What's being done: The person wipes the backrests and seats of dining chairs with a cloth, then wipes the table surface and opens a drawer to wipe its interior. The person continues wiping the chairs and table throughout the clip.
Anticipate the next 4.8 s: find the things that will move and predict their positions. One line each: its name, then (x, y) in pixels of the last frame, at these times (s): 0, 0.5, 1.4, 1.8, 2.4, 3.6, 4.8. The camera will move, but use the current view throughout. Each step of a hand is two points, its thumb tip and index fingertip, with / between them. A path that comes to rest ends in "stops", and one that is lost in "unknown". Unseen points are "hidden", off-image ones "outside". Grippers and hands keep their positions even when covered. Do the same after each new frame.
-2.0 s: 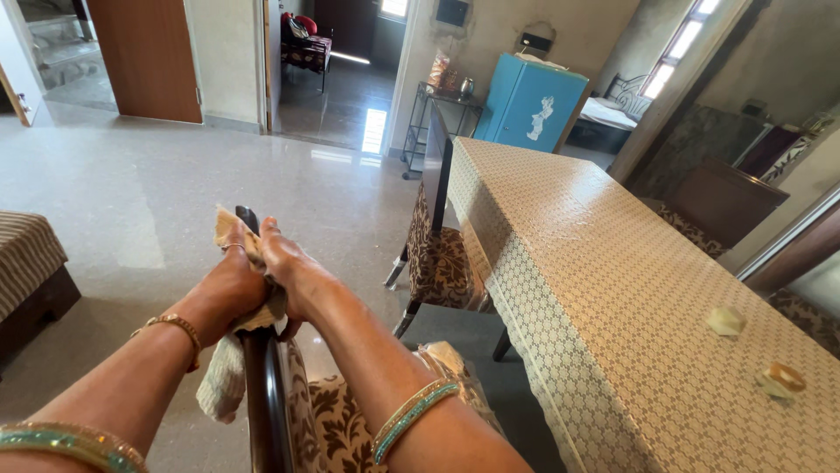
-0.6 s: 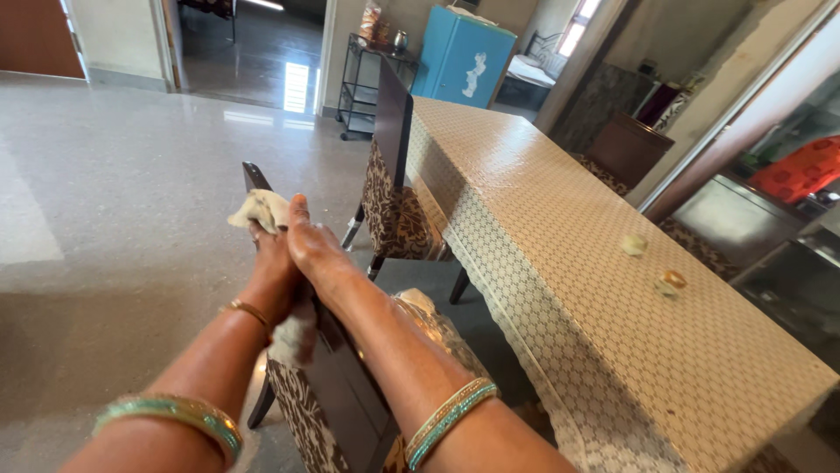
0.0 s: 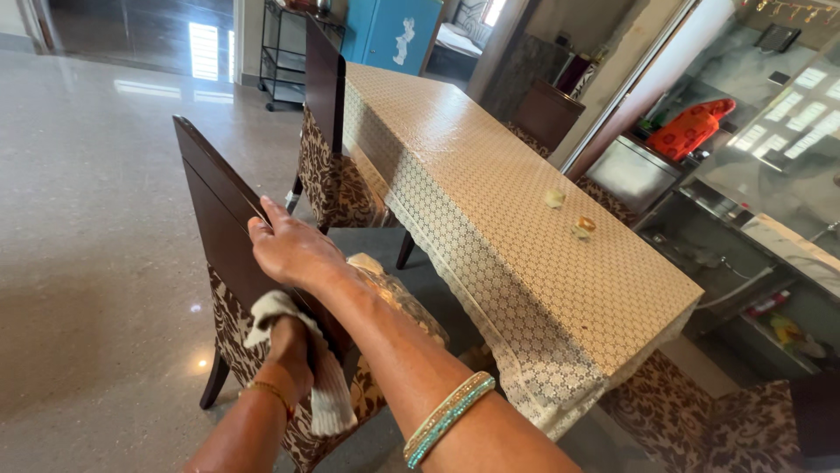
beige patterned cloth: (304, 344) (216, 201) (214, 240) (205, 175) (240, 175) (273, 311) (270, 284)
left hand: (294, 308)/(329, 317) (211, 202)/(243, 206) (244, 237)/(265, 236) (217, 175)/(248, 183) (253, 156)/(270, 175) (270, 223)/(288, 237) (270, 223)/(286, 238)
right hand: (256, 221)/(270, 194) (252, 209)/(274, 189) (239, 216)/(253, 175) (273, 213)/(272, 195) (269, 185)/(282, 162) (238, 166)/(255, 167) (268, 211)/(283, 192)

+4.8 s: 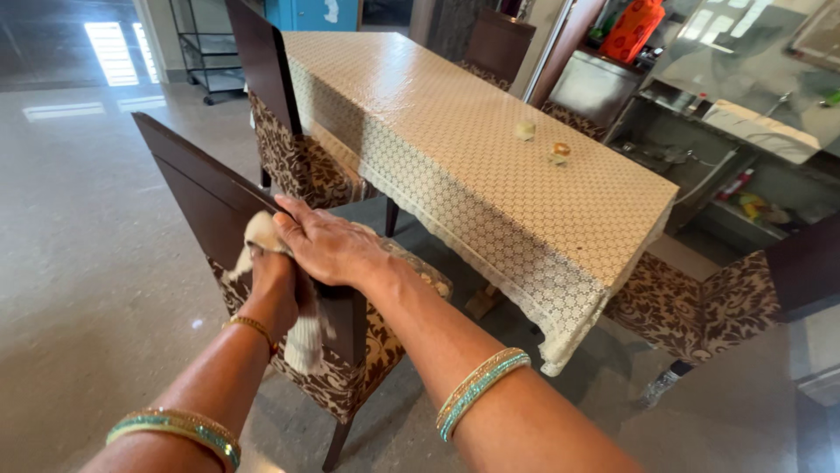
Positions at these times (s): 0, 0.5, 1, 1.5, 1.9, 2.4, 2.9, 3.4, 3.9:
beige patterned cloth: (291, 289) (278, 291) (275, 274) (327, 301) (362, 252) (376, 304) (358, 314) (329, 295) (303, 277)
left hand: (274, 230)/(293, 240) (265, 202)/(248, 217) (275, 191)/(292, 215) (320, 213)/(334, 229) (311, 195)/(301, 216) (317, 224)/(261, 219) (309, 221)/(265, 227) (276, 208)/(242, 217) (244, 194)/(220, 202)
right hand: (279, 220)/(282, 196) (301, 211)/(303, 207) (306, 208)/(311, 207) (341, 209)/(316, 231) (424, 174)/(397, 213) (379, 226)/(335, 246) (334, 239)/(311, 273) (301, 225)/(285, 241) (266, 259)/(252, 248)

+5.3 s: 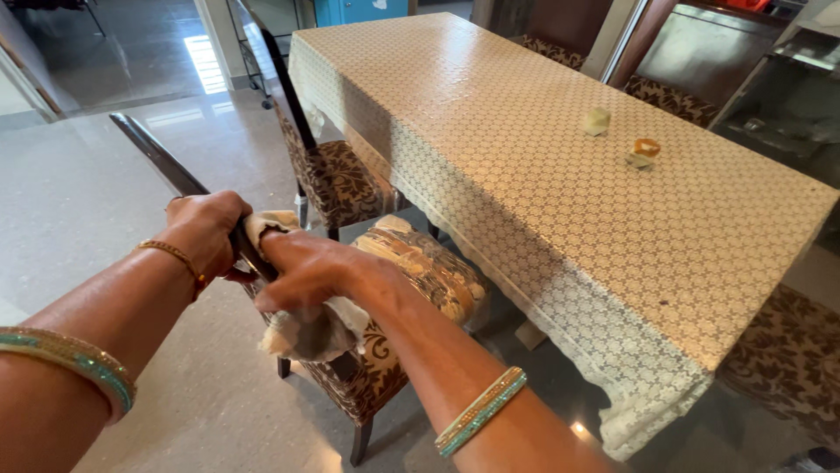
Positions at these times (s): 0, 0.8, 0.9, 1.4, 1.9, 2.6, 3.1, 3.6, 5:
beige patterned cloth: (304, 322) (345, 348) (352, 356) (402, 313) (408, 263) (415, 237) (418, 231) (367, 143) (343, 155)
dark wooden dining chair with floral upholstery: (322, 322) (358, 330) (359, 331) (358, 314) (376, 284) (391, 273) (382, 249) stops
left hand: (248, 205)/(237, 215) (302, 224)/(292, 229) (309, 225)/(296, 228) (338, 206)/(294, 204) (356, 168)/(293, 163) (363, 150)/(316, 122) (349, 149)/(303, 116) (327, 143)/(279, 112) (319, 139)/(286, 118)
right hand: (272, 304)/(284, 278) (327, 311)/(335, 311) (332, 316)/(343, 312) (387, 290)/(387, 272) (391, 243)/(397, 227) (398, 222)/(383, 204) (401, 214)/(372, 201) (352, 162)/(338, 164) (336, 155)/(328, 166)

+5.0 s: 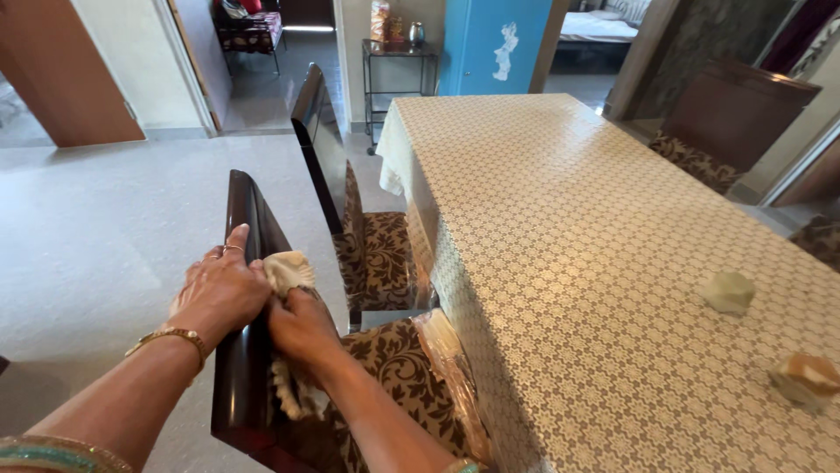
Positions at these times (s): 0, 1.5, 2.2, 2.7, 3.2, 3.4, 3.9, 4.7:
beige patterned cloth: (291, 282) (280, 236) (286, 288) (298, 351) outside outside outside outside
left hand: (259, 260)/(236, 225) (237, 248)/(205, 232) (258, 240)/(211, 223) (263, 293)/(228, 273) (311, 441)/(301, 416) outside outside unknown
right hand: (266, 288)/(275, 289) (254, 225)/(264, 236) (255, 298)/(246, 287) (249, 363)/(225, 346) outside outside outside outside

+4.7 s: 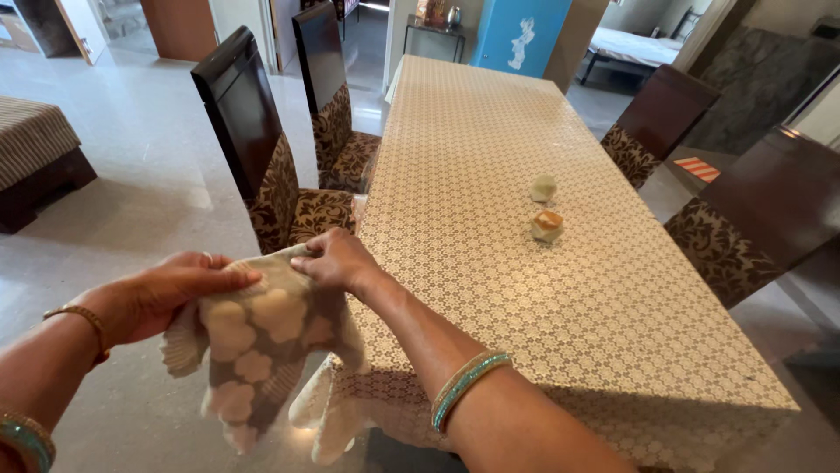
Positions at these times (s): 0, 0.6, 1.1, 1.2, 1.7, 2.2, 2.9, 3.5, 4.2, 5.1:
beige patterned cloth: (262, 335) (281, 410) outside outside outside outside outside outside outside outside
left hand: (257, 277)/(247, 291) (283, 347)/(285, 358) outside outside outside outside outside outside outside outside
right hand: (296, 265)/(298, 262) (335, 350)/(341, 349) (424, 451)/(387, 451) outside outside outside outside outside outside outside

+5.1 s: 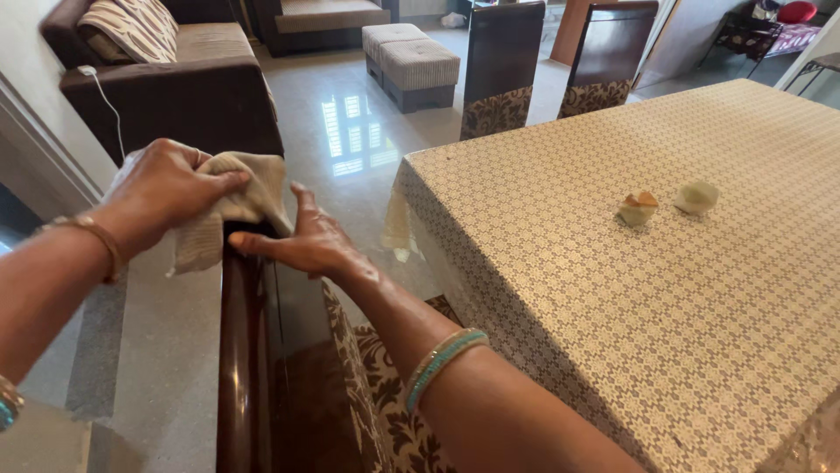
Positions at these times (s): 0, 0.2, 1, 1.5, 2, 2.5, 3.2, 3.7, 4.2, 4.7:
beige patterned cloth: (239, 197) (285, 220) (289, 236) (254, 260) (222, 217) (278, 272) (265, 273) (268, 338) (288, 384) (315, 395)
left hand: (247, 179)/(230, 191) (311, 159)/(307, 182) (262, 189)/(243, 190) (175, 207)/(140, 201) (203, 212)/(167, 184) (223, 217)/(190, 182) (238, 212)/(200, 183) (221, 289)/(201, 245) (234, 295)/(214, 233) (229, 295)/(211, 231)
right hand: (234, 247)/(288, 191) (293, 196)/(304, 158) (296, 222)/(298, 216) (224, 282)/(233, 246) (194, 204)/(207, 191) (255, 253)/(266, 251) (224, 273)/(241, 246) (232, 345)/(248, 319) (241, 417)/(265, 367) (287, 391)/(302, 373)

